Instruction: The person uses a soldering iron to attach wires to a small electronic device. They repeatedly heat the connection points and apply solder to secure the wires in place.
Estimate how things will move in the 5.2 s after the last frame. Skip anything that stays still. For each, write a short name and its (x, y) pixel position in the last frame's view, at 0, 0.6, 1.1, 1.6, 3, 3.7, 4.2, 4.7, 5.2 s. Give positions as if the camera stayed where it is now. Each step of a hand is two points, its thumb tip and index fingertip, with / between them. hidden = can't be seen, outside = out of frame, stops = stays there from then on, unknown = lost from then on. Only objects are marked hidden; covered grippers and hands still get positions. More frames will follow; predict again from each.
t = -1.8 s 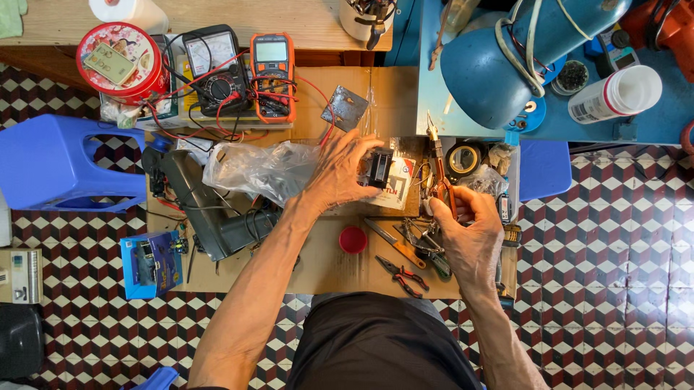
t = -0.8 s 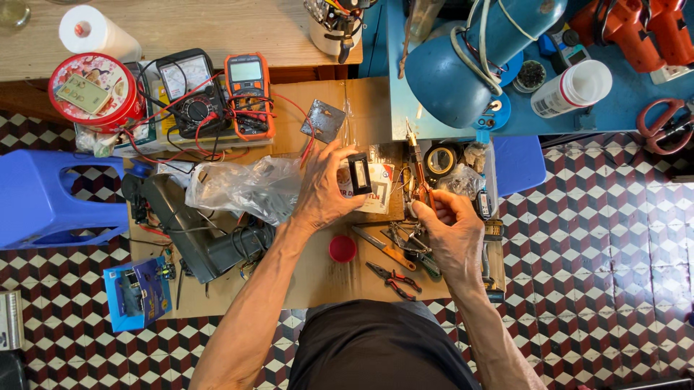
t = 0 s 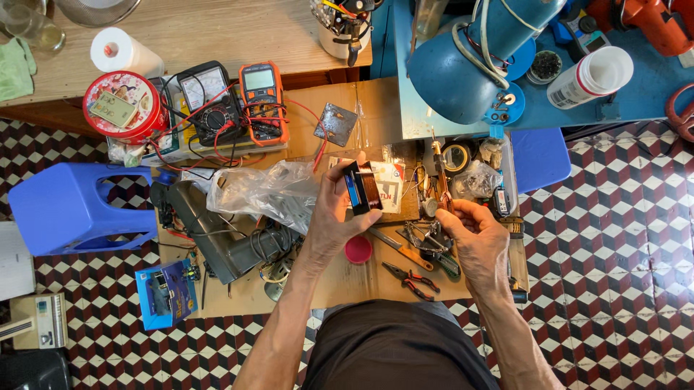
black transformer bobbin with copper winding: (362, 188) (391, 204) (377, 193) (380, 194) (388, 192) (392, 196) (379, 182) (368, 196) (364, 204)
copper wire coil with long leads: (442, 185) (449, 192) (446, 195) (434, 197) (379, 173) (376, 179) (368, 171) (346, 184) (344, 191)
left hand: (377, 216)/(356, 164) (401, 224)/(385, 177) (385, 217)/(368, 164) (367, 199)/(386, 193) (364, 177)/(383, 178) (362, 180)/(379, 180) (350, 180)/(371, 176) (346, 200)/(347, 187) (348, 218)/(349, 201)
right hand: (442, 215)/(449, 204) (449, 220)/(454, 208) (447, 226)/(451, 214) (440, 232)/(443, 215) (387, 199)/(401, 179) (380, 201)/(395, 178) (371, 188)/(383, 164) (358, 201)/(367, 178) (355, 212)/(363, 189)

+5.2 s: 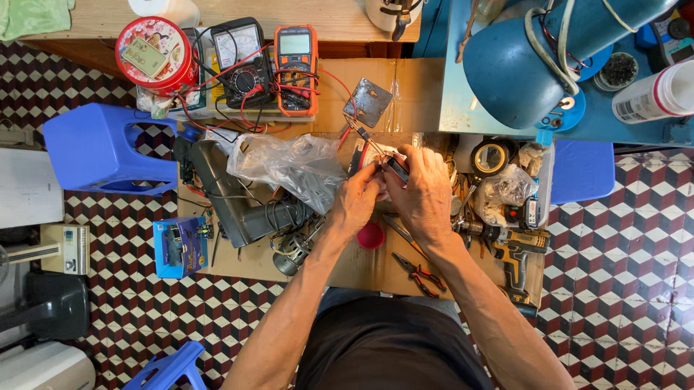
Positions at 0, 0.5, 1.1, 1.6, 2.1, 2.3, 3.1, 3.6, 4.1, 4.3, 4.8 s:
black transformer bobbin with copper winding: (396, 168) (381, 168) (387, 153) (391, 151) (391, 155) (391, 154) (385, 163) (380, 153) (367, 143) (359, 139) (376, 149)
copper wire coil with long leads: (378, 153) (366, 159) (371, 144) (376, 144) (379, 152) (378, 151) (375, 165) (369, 148) (356, 140) (340, 142) (368, 153)
small white insulation strip: hidden hidden hidden hidden hidden hidden hidden (381, 164) (393, 151) (444, 124) hidden
left hand: (377, 180)/(380, 164) (358, 168)/(361, 145) (372, 157)/(385, 128) (375, 159)/(390, 136) (375, 161)/(391, 139) (377, 165)/(388, 139) (373, 170)/(384, 149) (367, 167)/(373, 146) (359, 161)/(364, 135) (356, 155)/(362, 127) (370, 160)/(372, 138)
right hand: (387, 174)/(400, 152) (375, 175)/(388, 150) (377, 161)/(389, 128) (383, 161)/(394, 125) (396, 179)/(427, 139) (396, 184)/(424, 150) (389, 186)/(407, 154) (404, 163)/(396, 165) (410, 159)/(400, 162) (459, 119)/(451, 125) (420, 141)/(416, 139)

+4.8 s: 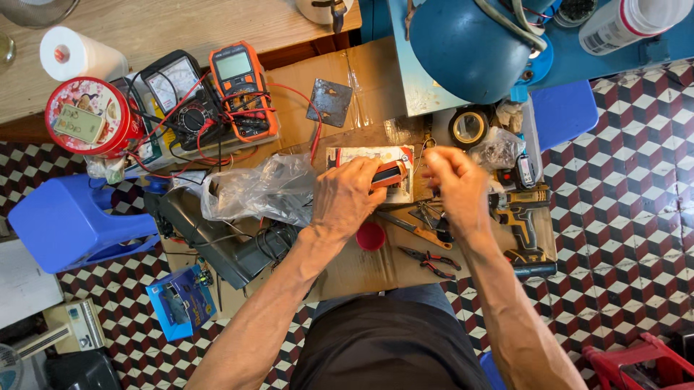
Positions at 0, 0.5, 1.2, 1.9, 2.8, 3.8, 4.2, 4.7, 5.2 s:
left hand: (382, 188)/(379, 164) (384, 193)/(381, 165) (383, 189)/(381, 156) (382, 181)/(377, 148) (378, 182)/(373, 147) (376, 184)/(373, 150) (378, 184)/(372, 156) (379, 183)/(375, 158) (380, 185)/(378, 154)
right hand: (432, 153)/(425, 150) (409, 176)/(407, 166) (418, 170)/(408, 164) (409, 177)/(405, 177) (404, 173)/(399, 175) (405, 173)/(400, 176) (415, 164)/(410, 162) (413, 162)/(410, 152) (404, 166)/(406, 157)

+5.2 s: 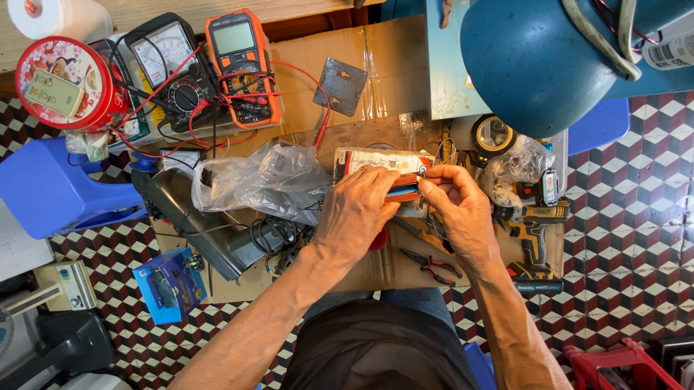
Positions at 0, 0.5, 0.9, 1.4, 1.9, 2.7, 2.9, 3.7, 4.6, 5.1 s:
black transformer bobbin with copper winding: (402, 190) (403, 189) (405, 190) (404, 192) (409, 195) (409, 200) (409, 199) (406, 192) (396, 205) (399, 205)
copper wire coil with long leads: (397, 197) (396, 198) (398, 197) (397, 200) (390, 199) (390, 204) (390, 202) (390, 194) (372, 198) (376, 196)
left hand: (395, 207)/(396, 173) (398, 209)/(399, 172) (398, 206)/(401, 173) (399, 211)/(402, 177) (407, 212)/(400, 181) (407, 215)/(400, 187) (407, 213)/(402, 185) (401, 205)/(401, 174) (362, 214)/(366, 212) (368, 212)/(374, 212)
right hand: (425, 186)/(427, 172) (431, 183)/(429, 173) (432, 200)/(426, 198) (436, 201)/(429, 199) (433, 205)/(429, 202) (435, 207)/(428, 206) (435, 207)/(427, 206) (426, 215)/(444, 180) (392, 220)/(405, 186) (395, 219)/(407, 185)

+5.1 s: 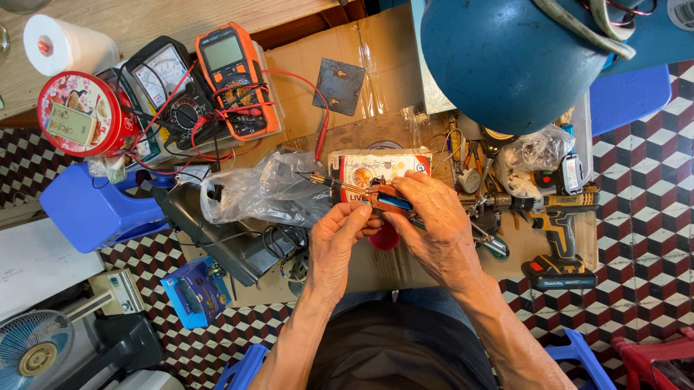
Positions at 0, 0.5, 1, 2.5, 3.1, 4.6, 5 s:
black transformer bobbin with copper winding: (394, 202) (391, 202) (390, 202) (386, 203) (384, 205) (388, 210) (392, 221)
copper wire coil with long leads: (370, 194) (367, 195) (366, 194) (363, 196) (354, 197) (356, 201) (356, 212)
left hand: (364, 211)/(372, 210) (361, 212)/(369, 210) (359, 209)/(369, 209) (358, 210)/(367, 208) (360, 199)/(366, 197) (372, 200)/(367, 202) (373, 208)/(367, 205)
right hand: (391, 217)/(399, 180) (390, 217)/(395, 181) (389, 218)/(394, 181) (386, 219)/(390, 183) (381, 223)/(385, 187) (385, 229)/(388, 194) (387, 235)/(390, 202)

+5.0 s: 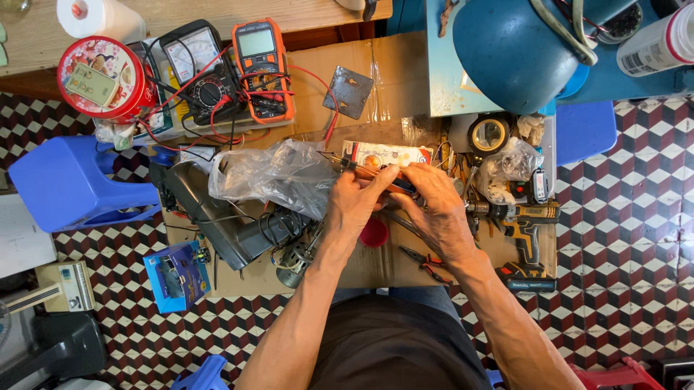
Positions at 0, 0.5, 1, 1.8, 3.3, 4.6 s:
copper wire coil with long leads: (373, 175) (377, 179) (375, 179) (373, 176) (385, 179) (387, 181)
left hand: (391, 169)/(380, 175) (392, 176)/(375, 181) (390, 175)/(380, 179) (389, 174)/(378, 180) (388, 169)/(384, 176) (368, 184)/(377, 180)
right hand: (396, 198)/(404, 167) (437, 180)/(427, 190) (415, 181)/(416, 185) (415, 180)/(414, 183) (428, 189)/(420, 183) (432, 189)/(424, 183)

